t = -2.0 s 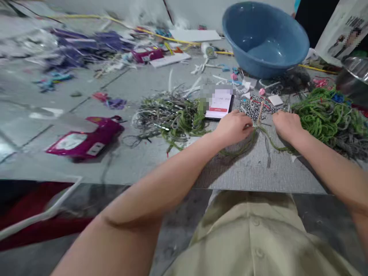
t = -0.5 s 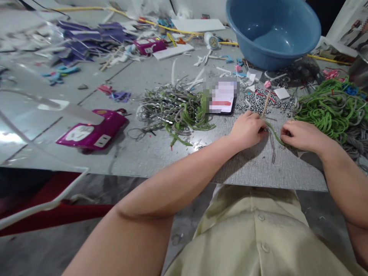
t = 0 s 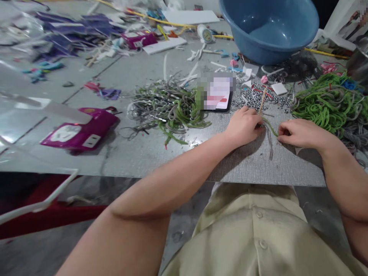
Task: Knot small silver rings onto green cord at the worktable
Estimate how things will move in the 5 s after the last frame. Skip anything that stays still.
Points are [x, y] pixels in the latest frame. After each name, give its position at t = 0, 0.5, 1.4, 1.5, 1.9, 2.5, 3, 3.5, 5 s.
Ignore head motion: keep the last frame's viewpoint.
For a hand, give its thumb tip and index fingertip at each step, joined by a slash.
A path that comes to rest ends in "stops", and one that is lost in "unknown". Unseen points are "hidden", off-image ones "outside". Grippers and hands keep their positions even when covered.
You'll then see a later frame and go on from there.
green cord knotted with a grey strand: [269, 125] [273, 121] [267, 120] [267, 120] [267, 120] [265, 121] [264, 121] [263, 121] [253, 127]
left hand: [259, 128]/[259, 127] [275, 126]/[265, 123] [263, 117]/[264, 122] [263, 116]/[264, 121] [265, 117]/[257, 126] [256, 128]/[257, 129] [256, 127]/[256, 128] [257, 125]/[257, 129] [234, 136]/[233, 139]
right hand: [280, 139]/[283, 139] [274, 109]/[280, 113] [269, 120]/[264, 123] [270, 120]/[265, 121] [267, 121]/[263, 123] [267, 125]/[266, 129] [266, 125]/[264, 129] [264, 126]/[261, 128] [257, 135]/[254, 131]

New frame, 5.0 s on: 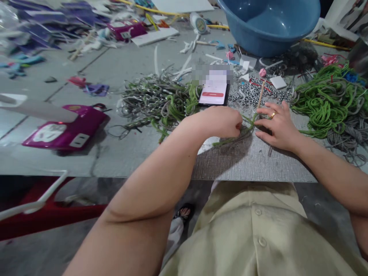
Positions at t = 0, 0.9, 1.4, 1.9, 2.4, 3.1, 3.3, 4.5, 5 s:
green cord knotted with a grey strand: [251, 123] [252, 114] [252, 110] [255, 113] [260, 116] [268, 120] [267, 120] [263, 117] [262, 117]
left hand: [232, 132]/[231, 136] [234, 102]/[238, 106] [247, 99]/[243, 99] [253, 97]/[251, 98] [250, 102]/[253, 84] [262, 114]/[267, 119] [264, 115]/[267, 120] [253, 120]/[256, 125] [256, 122]/[256, 125]
right hand: [255, 132]/[253, 127] [251, 151]/[245, 142] [249, 139]/[247, 130] [248, 126]/[260, 129] [267, 120]/[269, 124] [273, 105]/[270, 121] [268, 109]/[269, 124] [263, 125]/[261, 124] [261, 126]/[260, 124]

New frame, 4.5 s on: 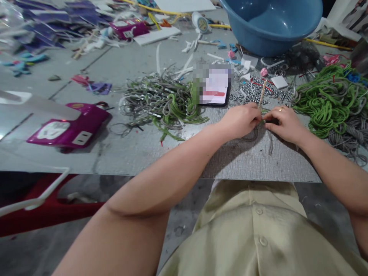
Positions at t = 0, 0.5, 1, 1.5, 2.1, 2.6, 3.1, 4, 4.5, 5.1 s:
green cord knotted with a grey strand: [264, 117] [263, 117] [264, 117] [265, 116] [271, 118] [265, 118] [264, 118] [271, 116] [270, 116] [272, 118]
left hand: [254, 120]/[257, 124] [257, 121]/[257, 124] [257, 121]/[258, 124] [258, 124]/[259, 122] [257, 124]/[259, 122] [241, 121]/[242, 124] [244, 120]/[251, 122] [258, 124]/[261, 123] stops
right hand: [264, 125]/[262, 123] [262, 125]/[261, 123] [265, 124]/[264, 126] [267, 124]/[266, 127] [287, 118]/[287, 120] [286, 120]/[285, 122] [276, 120]/[270, 118] [280, 114]/[280, 116] [275, 112]/[280, 114] [276, 108]/[282, 113]

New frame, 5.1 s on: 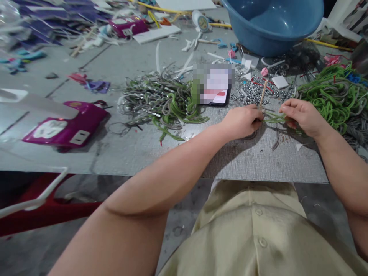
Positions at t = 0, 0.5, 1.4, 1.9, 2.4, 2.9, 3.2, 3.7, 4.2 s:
green cord knotted with a grey strand: [273, 118] [275, 117] [274, 117] [268, 118] [261, 118] [260, 118] [262, 117] [264, 116] [265, 118]
left hand: [258, 122]/[260, 122] [257, 124]/[263, 123] [265, 118]/[268, 122] [261, 114]/[264, 118] [248, 121]/[251, 122] [252, 121]/[255, 120] [254, 122]/[257, 121] [256, 123]/[257, 121] [257, 124]/[258, 122]
right hand: [277, 108]/[282, 113] [295, 86]/[294, 104] [274, 101]/[270, 109] [269, 115]/[265, 118] [265, 123]/[263, 126] [262, 124]/[261, 127] [262, 125]/[261, 128] [266, 121]/[265, 125] [268, 121]/[267, 124]

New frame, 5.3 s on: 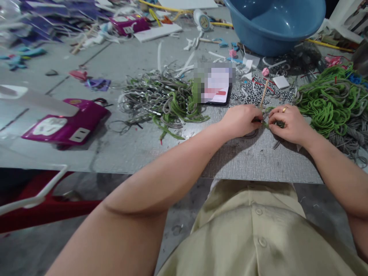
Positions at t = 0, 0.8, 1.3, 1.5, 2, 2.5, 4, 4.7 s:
right hand: [269, 125]/[268, 128] [266, 123]/[264, 126] [265, 122]/[263, 125] [265, 122]/[263, 126] [265, 122]/[263, 124] [266, 124]/[262, 124] [277, 125]/[278, 128] [262, 122]/[260, 117]

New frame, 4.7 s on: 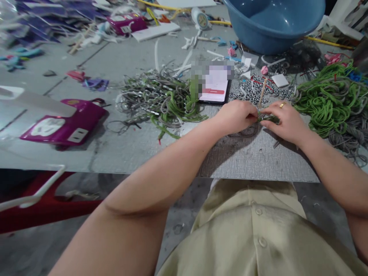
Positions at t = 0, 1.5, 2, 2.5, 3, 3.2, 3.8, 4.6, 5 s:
left hand: [253, 119]/[254, 121] [236, 118]/[234, 120] [238, 114]/[239, 112] [257, 122]/[261, 121] stops
right hand: [262, 121]/[259, 116] [288, 123]/[290, 127] [282, 116]/[280, 115] [264, 124]/[264, 123] [263, 124]/[264, 124] [263, 123]/[265, 121] [278, 119]/[274, 122] [263, 115]/[263, 118] [265, 118]/[260, 120]

